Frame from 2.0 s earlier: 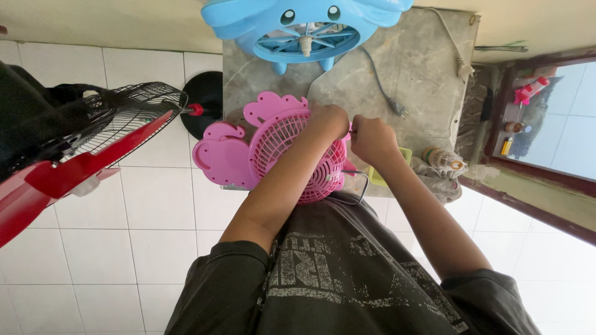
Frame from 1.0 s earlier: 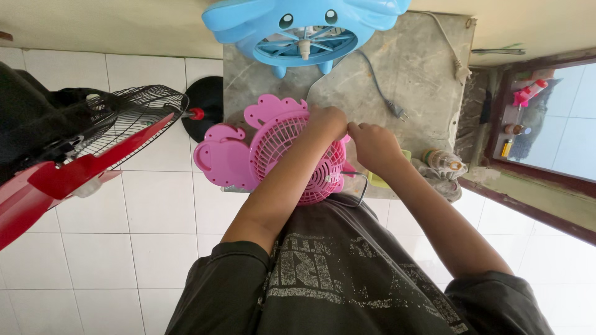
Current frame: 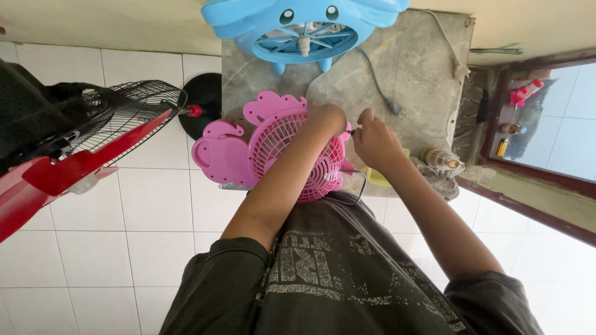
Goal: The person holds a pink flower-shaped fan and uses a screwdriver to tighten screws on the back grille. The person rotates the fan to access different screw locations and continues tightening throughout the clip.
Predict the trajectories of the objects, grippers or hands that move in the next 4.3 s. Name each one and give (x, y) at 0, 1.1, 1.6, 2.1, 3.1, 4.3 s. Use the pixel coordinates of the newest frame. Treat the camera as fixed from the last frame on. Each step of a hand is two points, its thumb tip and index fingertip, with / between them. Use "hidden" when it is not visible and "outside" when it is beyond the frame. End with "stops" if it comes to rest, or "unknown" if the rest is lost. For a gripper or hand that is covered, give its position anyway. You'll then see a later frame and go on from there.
right hand: (358, 133)/(363, 123) (358, 131)/(359, 129) (358, 135)/(361, 131) (357, 139)/(353, 134) (356, 141)/(358, 136) (363, 136)/(359, 132)

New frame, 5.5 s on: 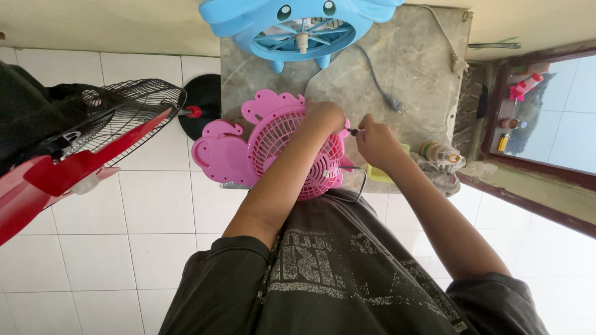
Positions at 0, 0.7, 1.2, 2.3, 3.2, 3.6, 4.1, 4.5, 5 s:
right hand: (360, 132)/(360, 129) (361, 139)/(353, 131) (366, 140)/(366, 131) (356, 138)/(358, 132) (352, 136)/(362, 128) (362, 139)/(361, 132) (368, 141)/(375, 136) (364, 138)/(372, 125) (370, 142)/(369, 133)

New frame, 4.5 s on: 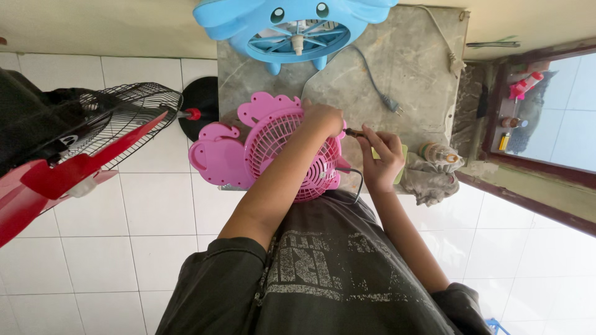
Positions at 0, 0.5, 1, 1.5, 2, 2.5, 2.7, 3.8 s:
right hand: (360, 139)/(367, 126) (366, 143)/(365, 134) (364, 140)/(368, 133) (357, 139)/(364, 130) (363, 145)/(364, 137) (365, 141)/(370, 136) (359, 146)/(363, 138) (354, 138)/(363, 133)

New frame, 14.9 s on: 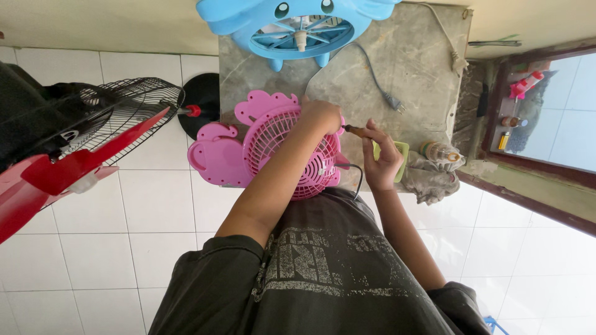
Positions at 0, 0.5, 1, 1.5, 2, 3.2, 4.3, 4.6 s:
pink flower-shaped fan: (276, 152) (278, 152) (284, 150) (284, 149) (286, 147) (290, 149) stops
screwdriver with orange and black handle: (358, 131) (347, 147) (363, 146) (370, 144) (373, 139) (370, 115) (368, 115) (374, 112)
left hand: (330, 123)/(334, 117) (333, 121)/(339, 114) (345, 118)/(341, 115) (340, 124)/(339, 111) (341, 118)/(340, 109) (342, 116)/(335, 110) (334, 109)/(336, 104) (333, 112)/(337, 106)
right hand: (364, 138)/(364, 132) (369, 136)/(372, 131) (354, 154)/(367, 143) (372, 142)/(372, 132) (382, 139)/(387, 131) (369, 119)/(375, 112) (361, 125)/(367, 110) (375, 120)/(380, 106)

